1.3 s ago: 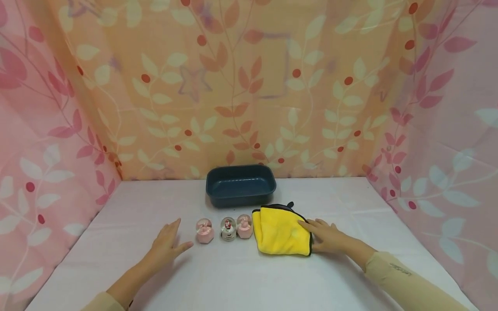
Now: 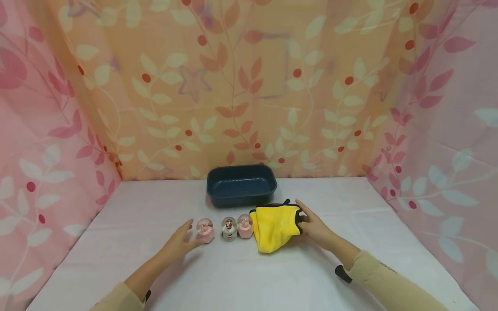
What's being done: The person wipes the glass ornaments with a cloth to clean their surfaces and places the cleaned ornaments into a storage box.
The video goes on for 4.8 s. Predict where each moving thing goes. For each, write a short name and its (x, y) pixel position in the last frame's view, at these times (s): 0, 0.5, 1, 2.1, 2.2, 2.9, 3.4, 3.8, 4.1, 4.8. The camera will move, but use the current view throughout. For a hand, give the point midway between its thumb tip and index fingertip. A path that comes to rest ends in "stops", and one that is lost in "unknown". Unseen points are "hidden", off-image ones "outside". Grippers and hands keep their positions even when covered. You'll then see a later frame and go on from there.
yellow cloth with black trim: (276, 226) (274, 227) (276, 228) (290, 212) (290, 210) (281, 206) (266, 201) (264, 188) (262, 187) (266, 190)
glass snow globe with pink base: (205, 231) (205, 231) (205, 231) (205, 230) (205, 228) (219, 220) (234, 201) (243, 192) (245, 198) (250, 202)
left hand: (197, 231) (198, 233) (202, 234) (205, 232) (205, 231) (220, 220) (237, 204) (247, 192) (250, 200) (255, 202)
right hand: (297, 215) (285, 212) (283, 225) (299, 208) (300, 206) (290, 199) (275, 195) (271, 186) (262, 189) (270, 186)

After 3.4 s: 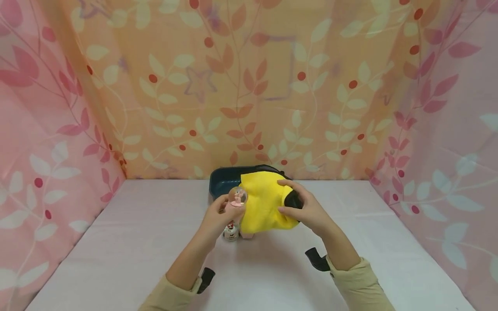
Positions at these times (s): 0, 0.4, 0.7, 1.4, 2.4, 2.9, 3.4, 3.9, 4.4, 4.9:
yellow cloth with black trim: (268, 201) (266, 188) (265, 188) (268, 191) (260, 193) (265, 194) (267, 198) (270, 200) (261, 195) (262, 196)
glass snow globe with pink base: (237, 201) (246, 192) (247, 199) (252, 202) (247, 211) (252, 211) (254, 211) (252, 212) stops
left hand: (239, 204) (250, 192) (253, 200) (257, 202) (245, 203) (251, 204) (249, 206) (247, 210) (246, 208) (244, 202)
right hand: (277, 195) (274, 187) (264, 189) (273, 187) (257, 195) (266, 192) (274, 192) (280, 189) (266, 197) (263, 196)

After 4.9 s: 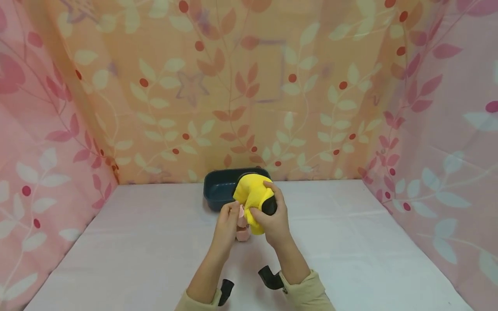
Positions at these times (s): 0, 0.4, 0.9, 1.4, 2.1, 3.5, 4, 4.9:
left hand: (238, 204) (242, 206) (240, 211) (235, 210) (244, 213) (238, 210) (239, 211) (243, 212)
right hand: (257, 197) (260, 194) (264, 194) (273, 191) (258, 200) (267, 197) stops

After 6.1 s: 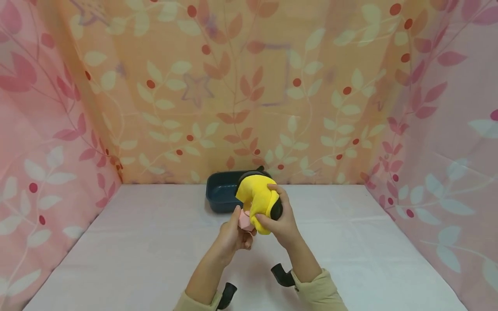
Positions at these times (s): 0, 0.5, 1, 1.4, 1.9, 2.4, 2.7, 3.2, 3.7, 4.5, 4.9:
glass snow globe with pink base: (247, 216) (251, 216) (248, 216) (242, 203) (245, 206) (243, 214) (242, 221) (245, 222) (248, 221) (243, 218) (245, 218)
left hand: (248, 215) (249, 212) (248, 211) (240, 199) (247, 200) (242, 210) (242, 212) (246, 218) (244, 219) (240, 210) (244, 211)
right hand: (261, 202) (265, 199) (266, 199) (271, 197) (270, 198) (265, 200) (257, 205) (259, 204) (272, 198) (258, 207) (258, 207)

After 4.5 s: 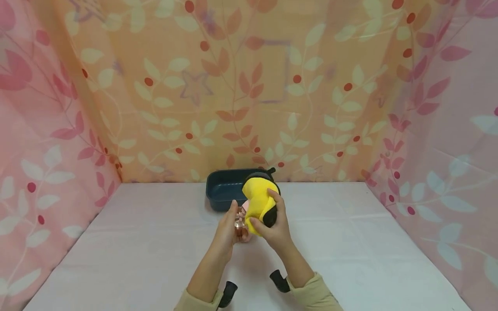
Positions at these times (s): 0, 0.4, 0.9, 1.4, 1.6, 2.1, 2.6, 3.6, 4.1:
left hand: (240, 209) (244, 210) (245, 213) (247, 216) (246, 218) (243, 212) (242, 212) (243, 215) (243, 217)
right hand: (258, 206) (258, 206) (264, 202) (271, 199) (274, 198) (277, 199) (258, 208) (266, 203) (273, 201)

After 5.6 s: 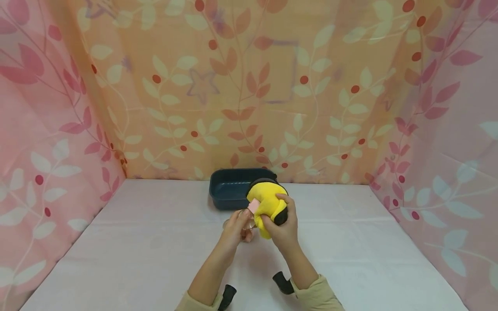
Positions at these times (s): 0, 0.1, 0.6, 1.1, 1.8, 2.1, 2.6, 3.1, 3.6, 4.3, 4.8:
yellow cloth with black trim: (268, 204) (268, 204) (270, 206) (276, 206) (266, 204) (268, 203) (270, 205) (276, 203) (265, 204) (269, 205) (278, 205)
right hand: (269, 207) (270, 206) (277, 204) (282, 202) (267, 210) (269, 208) (276, 205) (281, 204) (264, 211) (273, 208) (284, 205)

